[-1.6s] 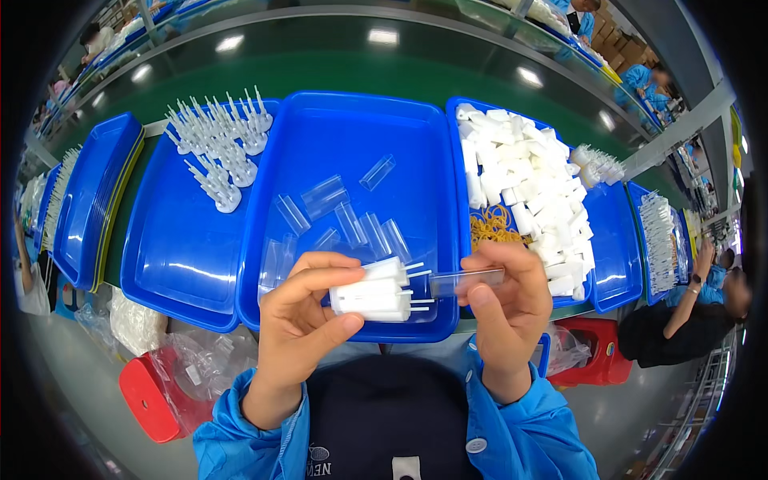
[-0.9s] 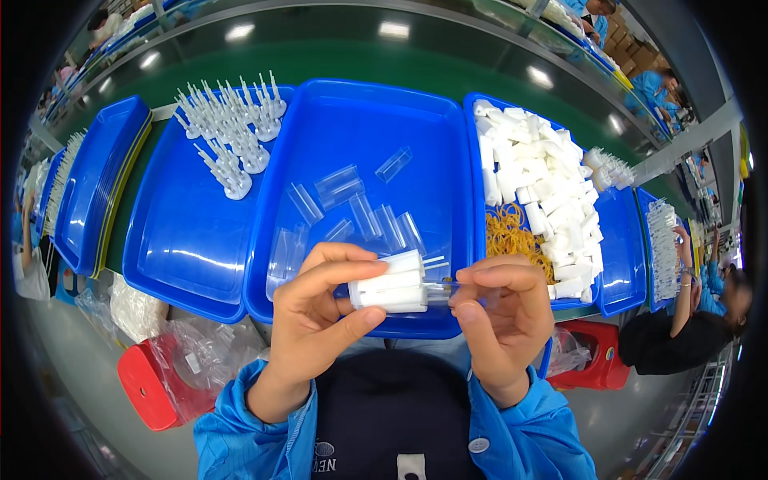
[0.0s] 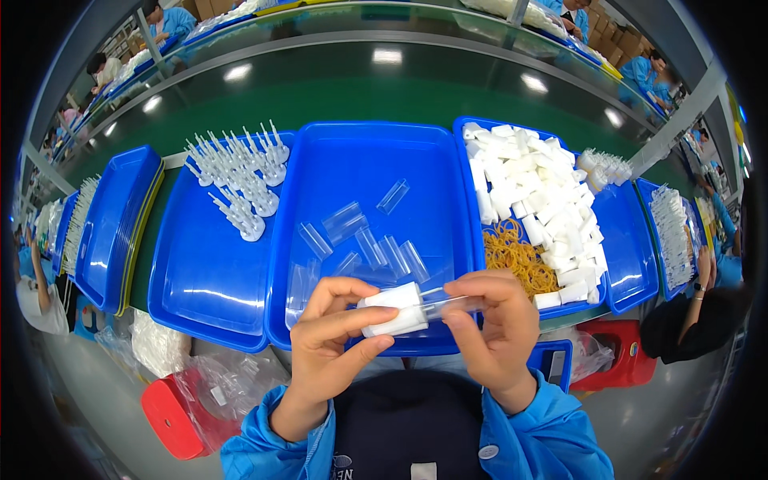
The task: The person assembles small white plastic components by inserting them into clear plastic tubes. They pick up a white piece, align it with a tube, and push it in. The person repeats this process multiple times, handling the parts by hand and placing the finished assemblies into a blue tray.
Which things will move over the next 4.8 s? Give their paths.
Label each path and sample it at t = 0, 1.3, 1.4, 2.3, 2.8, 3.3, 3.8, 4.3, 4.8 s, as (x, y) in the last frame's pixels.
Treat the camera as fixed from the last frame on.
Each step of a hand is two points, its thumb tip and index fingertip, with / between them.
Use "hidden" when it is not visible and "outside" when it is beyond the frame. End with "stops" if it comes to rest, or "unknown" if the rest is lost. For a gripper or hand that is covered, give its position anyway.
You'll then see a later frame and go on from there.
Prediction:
white pronged assembly with white inserts: (394, 310) (352, 271) (364, 292) (386, 307) (385, 307) (386, 307) (391, 306) (406, 298) (414, 300)
clear plastic sleeve: (414, 260) (413, 259) (419, 261) (469, 279) (476, 284) (452, 305) (444, 306) (449, 276) (438, 278)
left hand: (392, 340)/(393, 310) (350, 304)/(329, 263) (355, 315)/(338, 285) (387, 331)/(379, 295) (387, 333)/(376, 292) (389, 332)/(379, 294) (393, 332)/(389, 300) (403, 326)/(390, 284) (411, 327)/(389, 281)
right hand: (444, 315)/(458, 286) (418, 283)/(427, 268) (418, 288)/(425, 283) (497, 291)/(491, 281) (497, 292)/(499, 266) (470, 312)/(477, 283) (462, 317)/(473, 286) (440, 310)/(474, 245) (404, 333)/(446, 246)

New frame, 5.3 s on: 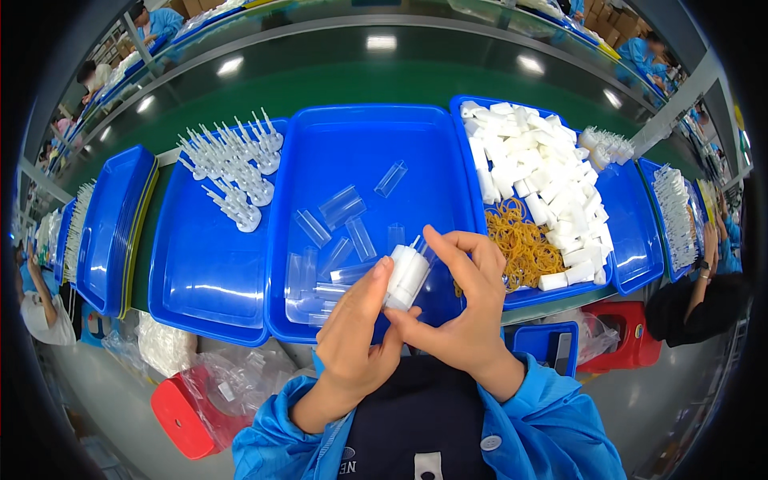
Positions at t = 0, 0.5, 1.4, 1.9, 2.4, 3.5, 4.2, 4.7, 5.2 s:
white pronged assembly with white inserts: (406, 276) (342, 256) (385, 293) (391, 293) (397, 296) (401, 282) (340, 271) (379, 293) (383, 291)
clear plastic sleeve: hidden (403, 290) (479, 269) (463, 287) (456, 289) hidden hidden hidden hidden
clear plastic sleeve: (396, 239) (396, 239) (396, 239) (396, 239) (396, 239) (396, 239) (404, 261) (451, 260) (443, 275)
left hand: (404, 302)/(378, 262) (350, 289)/(309, 241) (395, 322)/(379, 275) (403, 328)/(385, 279) (404, 326)/(398, 290) (411, 302)/(380, 265) (340, 297)/(319, 252) (384, 320)/(371, 276) (387, 325)/(376, 277)
right hand: (401, 309)/(429, 237) (416, 296)/(417, 256) (490, 271)/(488, 248) (468, 289)/(474, 269) (462, 292)/(469, 272) (388, 319)/(421, 248) (420, 278)/(417, 260) (467, 263)/(467, 239) (458, 274)/(457, 255)

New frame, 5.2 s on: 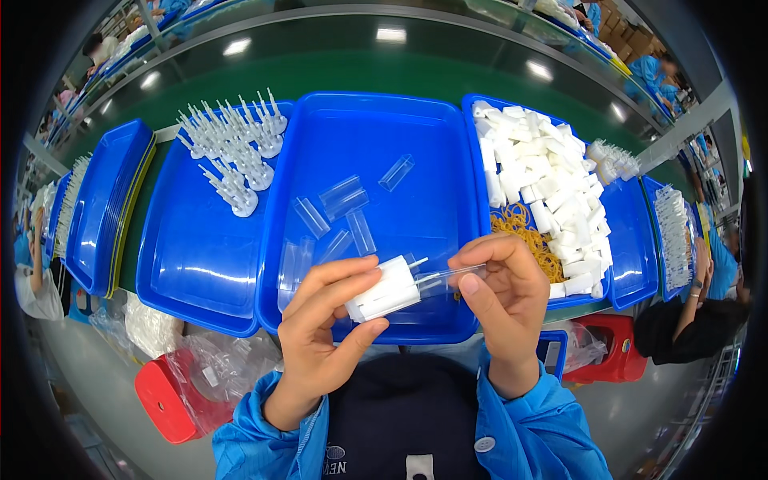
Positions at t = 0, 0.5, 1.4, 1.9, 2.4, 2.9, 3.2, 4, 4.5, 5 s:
white pronged assembly with white inserts: (383, 289) (393, 292) (415, 286) (269, 253) (330, 281) (363, 287) (369, 289) (375, 294) stops
clear plastic sleeve: hidden hidden hidden hidden hidden (451, 276) (465, 273) (453, 292) (453, 293) (446, 288)
left hand: (384, 324)/(377, 274) (389, 326)/(396, 290) (420, 315)/(397, 265) (284, 288)/(240, 235) (336, 314)/(307, 263) (368, 319)/(351, 269) (372, 324)/(355, 271) (378, 326)/(366, 278) (381, 321)/(370, 277) (383, 316)/(390, 290)
right hand: (462, 278)/(463, 259) (462, 286)/(471, 263) (397, 314)/(448, 248) (385, 309)/(356, 284) (415, 290)/(417, 268) (463, 292)/(458, 263) (483, 285)/(483, 264) (468, 296)/(470, 275) (461, 300)/(462, 279) (460, 289)/(464, 271)

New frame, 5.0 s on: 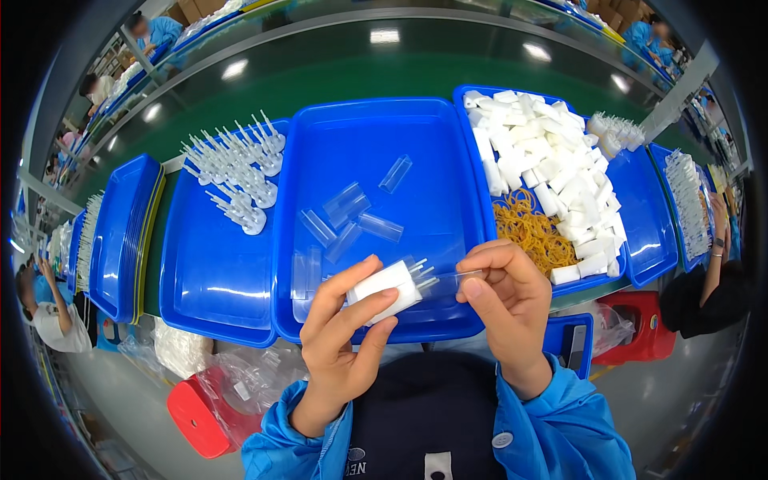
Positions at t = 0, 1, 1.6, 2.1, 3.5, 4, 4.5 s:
white pronged assembly with white inserts: (385, 292) (423, 294) (381, 277) (375, 284) (456, 303) (441, 272) (471, 306)
yellow rubber band: hidden hidden hidden hidden (496, 306) (477, 292) (484, 298)
left hand: (393, 316)/(395, 290) (435, 314)/(380, 278) (387, 301)/(344, 258) (378, 310)/(336, 255) (407, 311)/(432, 263) (407, 286)/(428, 248) (461, 329)/(470, 299)
right hand: (463, 283)/(465, 265) (414, 325)/(459, 261) (546, 239)/(542, 231) (560, 215)/(560, 210) (584, 316)/(564, 345) (528, 289)/(489, 225) (480, 316)/(472, 250)

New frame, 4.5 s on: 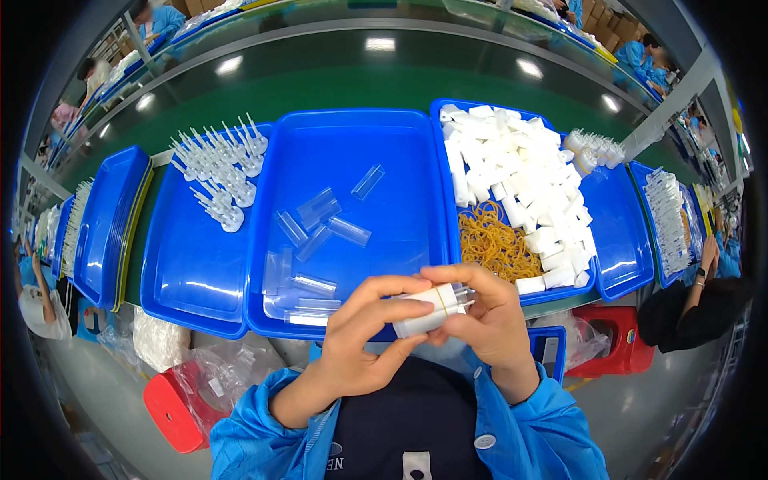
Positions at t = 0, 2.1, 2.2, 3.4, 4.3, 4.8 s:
white pronged assembly with white inserts: (428, 310) (587, 160) (590, 163) hidden hidden hidden
white pronged plastic base: (226, 214) (226, 214) (226, 214) (224, 233) (397, 298) (403, 303)
left hand: (419, 331)/(426, 302) (400, 326)/(399, 285) (395, 326)/(393, 283) (232, 253)/(212, 224) (390, 324)/(374, 273) (394, 332)/(381, 275)
right hand: (437, 320)/(433, 257) (587, 172)/(597, 154) (587, 174)/(596, 153) (543, 188)/(542, 179) (489, 290)/(496, 274) (490, 295)/(495, 277)

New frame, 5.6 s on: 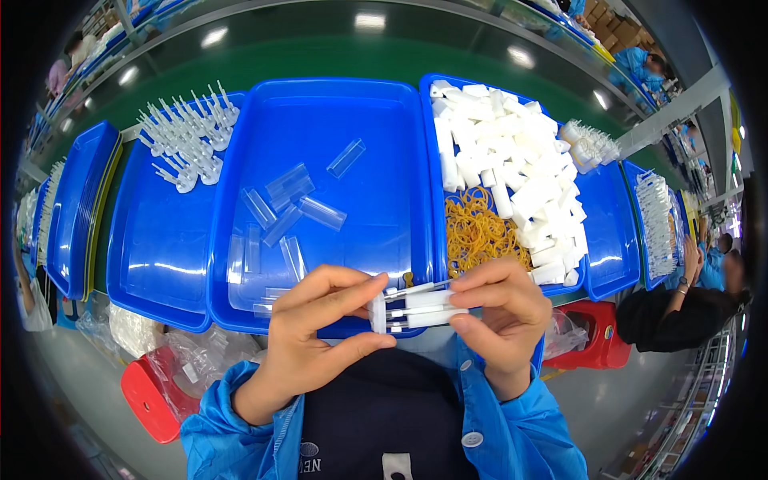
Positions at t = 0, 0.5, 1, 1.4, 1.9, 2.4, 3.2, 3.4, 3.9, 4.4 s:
white pronged plastic base: (396, 310) (401, 303) (388, 288) (386, 286) (382, 291) (390, 302) (384, 295) stops
white wedge-shaped insert: (432, 311) (411, 308) (398, 303) (399, 302) (401, 307) (415, 318) (403, 309) (405, 308) (399, 308) (390, 307)
white wedge-shaped insert: hidden hidden (532, 210) (514, 230) (469, 283) (437, 296) (401, 301) hidden hidden hidden
white wedge-shaped insert: hidden hidden hidden (505, 210) (505, 210) (505, 210) (503, 210) (507, 210) (482, 248) (486, 239)
left hand: (391, 342)/(385, 277) (390, 335)/(380, 280) (373, 321)/(364, 265) (375, 321)/(364, 263) (377, 326)/(361, 264) (388, 334)/(382, 278) (383, 327)/(369, 277) (384, 329)/(373, 271) (380, 329)/(367, 274) (370, 325)/(359, 269)
right hand: (451, 318)/(457, 298) (474, 284)/(482, 274) (530, 222)/(540, 207) (510, 243)/(523, 232) (480, 289)/(483, 269) (449, 311)/(454, 284) (512, 219)/(513, 203) (512, 220)/(516, 203) (534, 222)/(529, 212) (500, 252)/(506, 240)

